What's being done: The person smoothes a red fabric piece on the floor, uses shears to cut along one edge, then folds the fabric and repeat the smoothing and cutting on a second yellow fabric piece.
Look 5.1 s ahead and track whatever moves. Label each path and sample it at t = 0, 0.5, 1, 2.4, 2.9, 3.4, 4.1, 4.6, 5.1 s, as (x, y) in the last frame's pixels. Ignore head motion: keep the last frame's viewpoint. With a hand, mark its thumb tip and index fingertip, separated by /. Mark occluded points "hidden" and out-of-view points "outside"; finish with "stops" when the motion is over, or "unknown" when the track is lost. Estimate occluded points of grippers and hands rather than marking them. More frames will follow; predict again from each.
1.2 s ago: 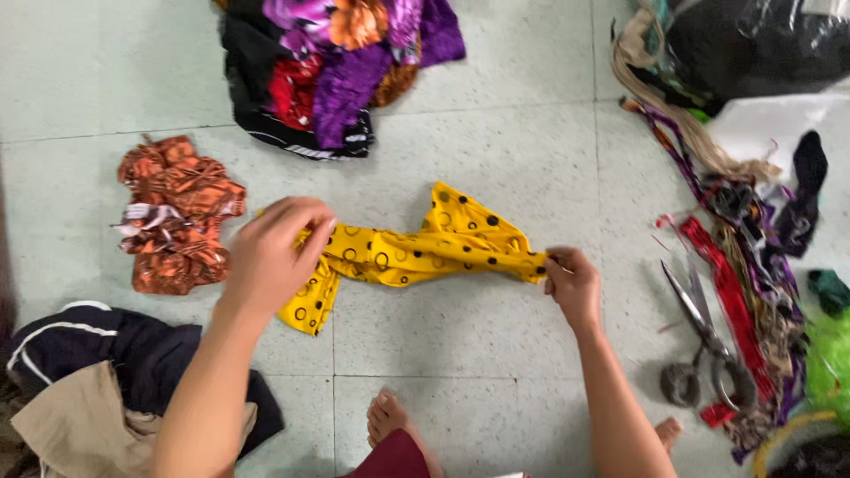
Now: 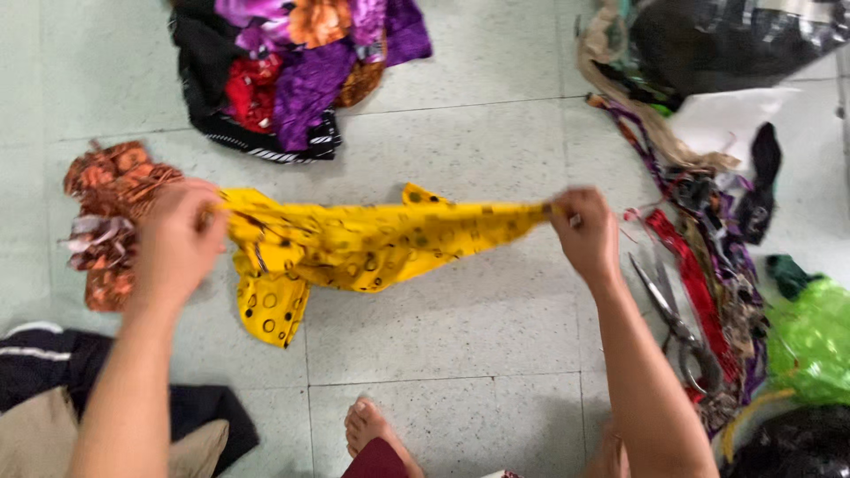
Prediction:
yellow top with black circles: (365, 243) (353, 136) (409, 211) (413, 211) (417, 207) (418, 229) (427, 228) (422, 224) (421, 212)
left hand: (223, 218)/(221, 214) (105, 232)/(98, 243) (330, 326)/(316, 325) (527, 210)/(537, 210) (543, 207)/(544, 211) (525, 145)/(533, 146) (542, 137)/(539, 135) (545, 154)/(545, 114) (544, 209)/(557, 170)
right hand: (551, 216)/(552, 217) (739, 176)/(725, 176) (537, 316)/(535, 310) (534, 278)/(536, 279) (539, 278)/(539, 281) (515, 292)/(517, 290) (517, 291)/(518, 289) (498, 287)/(518, 258) (575, 301)/(608, 279)

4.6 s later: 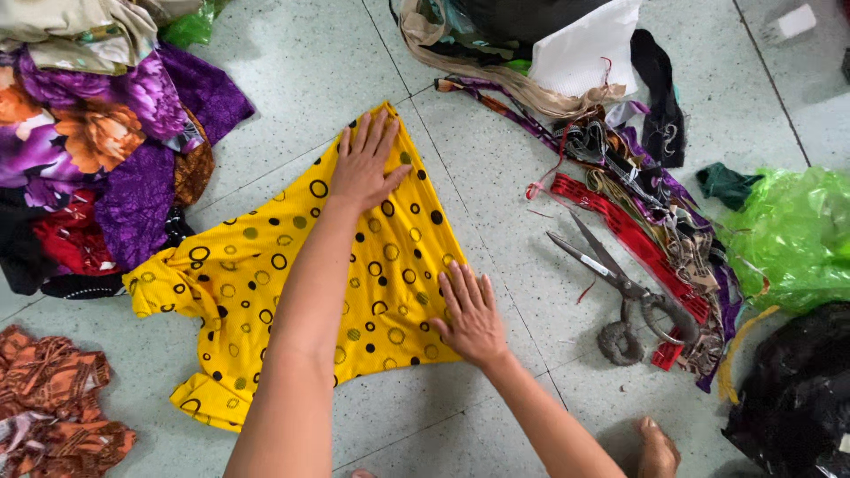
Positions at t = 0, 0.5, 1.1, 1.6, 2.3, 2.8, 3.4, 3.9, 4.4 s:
left hand: (415, 167)/(399, 122) (437, 229)/(431, 183) (267, 391)/(250, 372) (287, 394)/(266, 374) (296, 397)/(271, 374) (372, 204)/(368, 169) (395, 107)/(401, 107) (393, 120)/(397, 116) (399, 119)/(398, 113)
right hand: (430, 321)/(442, 279) (512, 306)/(535, 274) (542, 320)/(547, 310) (493, 316)/(501, 311) (495, 309)/(499, 316) (440, 341)/(455, 299) (448, 335)/(456, 298) stops

